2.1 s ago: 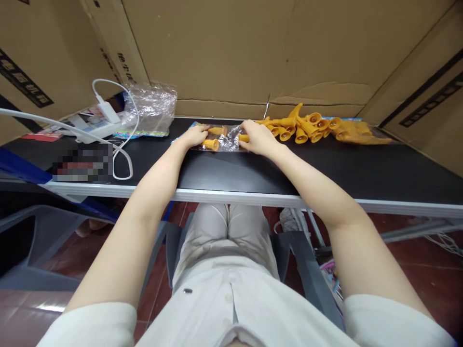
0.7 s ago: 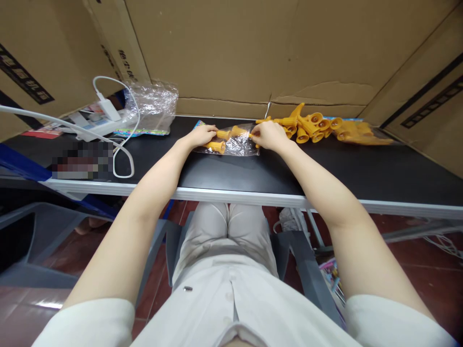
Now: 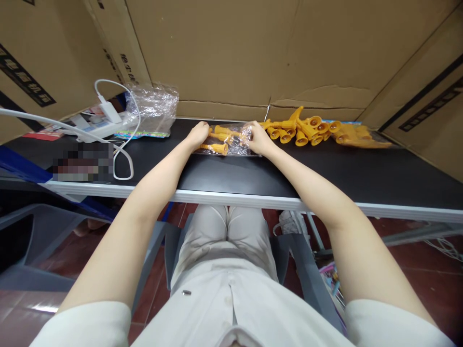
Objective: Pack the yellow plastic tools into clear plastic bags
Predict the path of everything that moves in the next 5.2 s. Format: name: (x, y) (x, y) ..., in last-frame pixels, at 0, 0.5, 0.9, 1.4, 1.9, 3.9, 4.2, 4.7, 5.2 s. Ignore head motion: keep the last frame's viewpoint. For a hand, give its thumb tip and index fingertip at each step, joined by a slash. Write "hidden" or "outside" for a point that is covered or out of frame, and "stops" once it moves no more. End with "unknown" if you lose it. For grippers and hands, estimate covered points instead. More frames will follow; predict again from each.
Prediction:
yellow plastic tool: hidden (300, 126) (298, 121) (299, 100) (261, 142) (244, 138) (238, 139) (233, 141) (232, 139)
right hand: (243, 139)/(238, 135) (248, 140)/(240, 140) (287, 124)/(286, 118) (291, 105)/(295, 95) (253, 146)/(254, 144) (246, 135)/(248, 132) (241, 136)/(247, 137) (243, 137)/(243, 136) (270, 120)/(270, 120)

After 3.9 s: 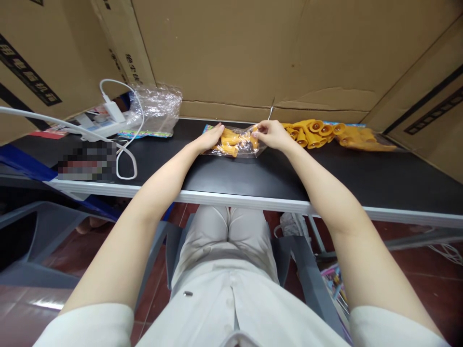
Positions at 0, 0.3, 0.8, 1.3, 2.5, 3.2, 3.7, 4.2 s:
yellow plastic tool: (247, 139) (241, 140) (236, 142) (235, 140) (234, 142) hidden hidden hidden
yellow plastic tool: hidden hidden hidden (277, 130) (269, 133) (260, 138) (253, 140) (240, 141)
left hand: (223, 125)/(227, 126) (224, 123)/(227, 125) (218, 131)/(220, 118) (210, 132)/(212, 119) (218, 128)/(225, 130) (217, 121)/(220, 122) (224, 115)/(233, 130) unknown
right hand: (249, 136)/(251, 133) (244, 137)/(250, 138) (245, 138)/(246, 137) (273, 121)/(273, 121) (260, 136)/(255, 116) (267, 143)/(265, 142) (253, 143)/(253, 141) (243, 142)/(245, 136)

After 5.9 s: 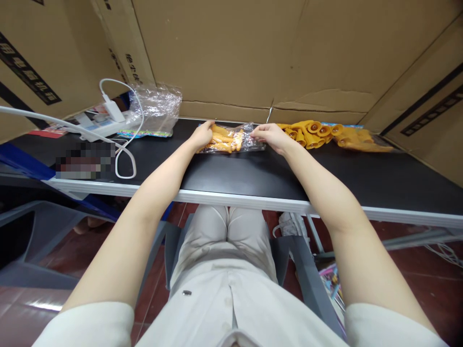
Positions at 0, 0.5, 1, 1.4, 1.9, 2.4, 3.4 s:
clear plastic bag with colorful header: (233, 139) (234, 141) (232, 148) (238, 154) (234, 155) (236, 158) (224, 153)
left hand: (210, 134)/(217, 122) (221, 131)/(218, 132) (211, 125)/(215, 127) (219, 132)/(219, 139) (213, 137)/(212, 129) (218, 139)/(218, 135) (213, 125)/(220, 128)
right hand: (247, 136)/(252, 136) (263, 129)/(264, 128) (260, 132)/(264, 128) (255, 135)/(254, 135) (254, 138)/(255, 136) (257, 139)/(254, 135) (228, 143)/(227, 137)

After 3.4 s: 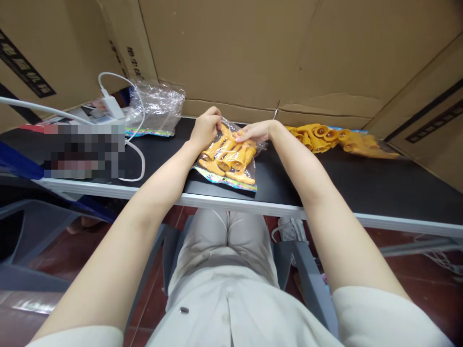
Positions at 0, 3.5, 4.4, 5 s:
clear plastic bag with colorful header: (230, 156) (385, 146) stops
clear plastic bag with colorful header: (156, 106) (169, 94) (230, 132) (226, 134)
yellow plastic tool: hidden (287, 132) (281, 128) (263, 143)
left hand: (218, 126)/(225, 129) (195, 122)/(194, 112) (201, 137)/(207, 136) (208, 134)/(204, 122)
right hand: (233, 145)/(231, 138) (288, 138)/(285, 138) (289, 135)/(289, 130) (269, 150)/(268, 146)

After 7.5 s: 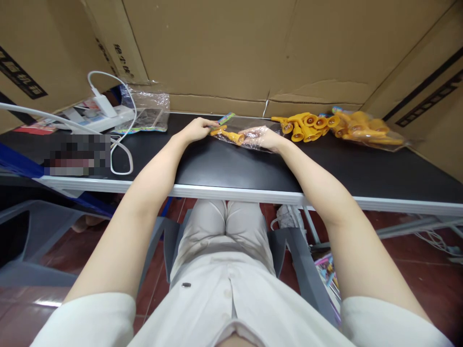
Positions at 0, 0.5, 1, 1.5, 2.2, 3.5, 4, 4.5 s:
clear plastic bag with colorful header: (243, 134) (234, 130) (221, 125) (221, 127) (234, 133) (239, 135) stops
yellow plastic tool: (228, 135) (216, 132) (206, 129) (207, 130) (221, 138) (226, 139) (226, 139) (222, 140)
yellow plastic tool: (284, 121) (283, 122) (283, 122) (262, 121) (237, 128) (232, 127) stops
right hand: (240, 145)/(238, 137) (266, 126)/(262, 125) (279, 132)/(287, 121) (264, 127)/(269, 119) (245, 137)/(251, 132) (238, 142)/(238, 137) (243, 139)/(241, 137) (232, 149)/(233, 144)

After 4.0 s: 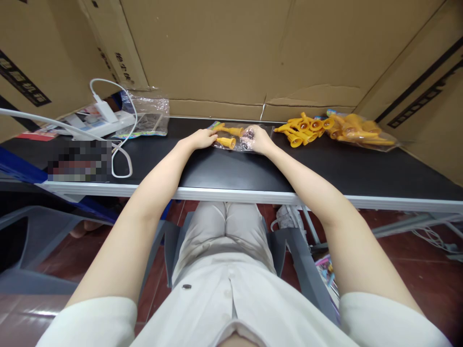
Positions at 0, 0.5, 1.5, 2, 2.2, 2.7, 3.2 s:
clear plastic bag with colorful header: (237, 138) (239, 138) (235, 137) (225, 136) (227, 136) (230, 142) (231, 142)
yellow plastic tool: (224, 142) (221, 143) (218, 141) (210, 142) (213, 143) (216, 147) (216, 147)
yellow plastic tool: (231, 130) (230, 131) (225, 130) (215, 130) (217, 131) (225, 135) (225, 136)
yellow plastic tool: (292, 137) (292, 137) (271, 137) (264, 128) (254, 135) (246, 133) (245, 134)
left hand: (216, 138)/(219, 137) (215, 135)/(216, 135) (211, 134)/(214, 135) (202, 125)/(200, 127) (212, 128)/(212, 125) (220, 134)/(220, 134) (220, 134)/(221, 137)
right hand: (241, 141)/(239, 140) (231, 152)/(232, 147) (276, 139)/(269, 136) (273, 134)/(266, 129) (262, 138)/(257, 135) (253, 134)/(250, 133) (249, 135)/(248, 135)

